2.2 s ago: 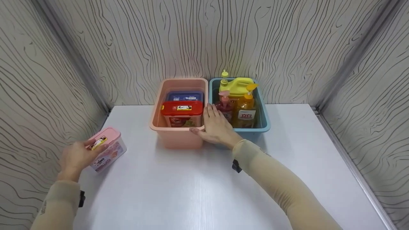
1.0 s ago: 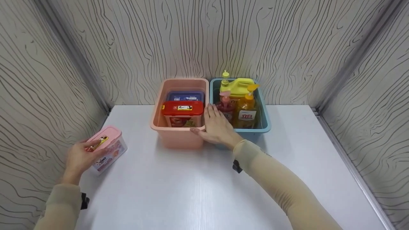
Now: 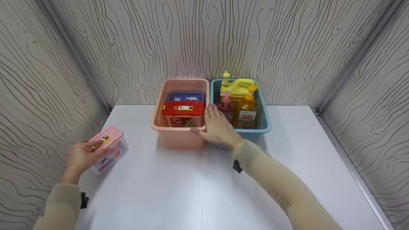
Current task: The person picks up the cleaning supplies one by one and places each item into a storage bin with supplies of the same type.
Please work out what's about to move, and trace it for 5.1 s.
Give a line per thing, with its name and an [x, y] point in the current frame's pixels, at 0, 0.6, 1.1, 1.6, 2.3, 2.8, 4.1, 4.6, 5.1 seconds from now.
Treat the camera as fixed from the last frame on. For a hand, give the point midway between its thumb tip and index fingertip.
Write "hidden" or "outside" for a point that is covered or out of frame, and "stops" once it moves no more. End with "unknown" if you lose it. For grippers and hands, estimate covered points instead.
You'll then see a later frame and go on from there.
white detergent tub with pink lid: [108, 149] [110, 146] [113, 142] [114, 139] [115, 130] [116, 122] [126, 111] [136, 109] [145, 108]
left hand: [110, 150] [112, 146] [116, 143] [119, 140] [120, 130] [121, 123] [132, 112] [142, 110] [151, 109]

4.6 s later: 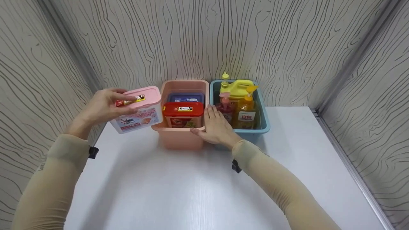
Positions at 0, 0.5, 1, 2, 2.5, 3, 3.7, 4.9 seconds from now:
white detergent tub with pink lid: [136, 110] [146, 109] [156, 107] [172, 106] [177, 108] [179, 111] [181, 115] [184, 119]
left hand: [142, 111] [151, 110] [162, 109] [177, 110] [182, 111] [183, 115] [184, 119] [188, 126]

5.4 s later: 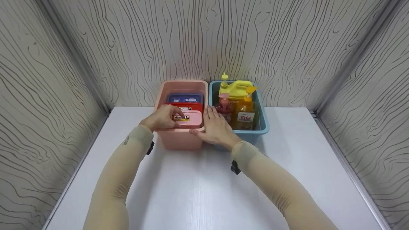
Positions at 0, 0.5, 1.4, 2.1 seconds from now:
left hand: [187, 128] [189, 126] [187, 121] [176, 121]

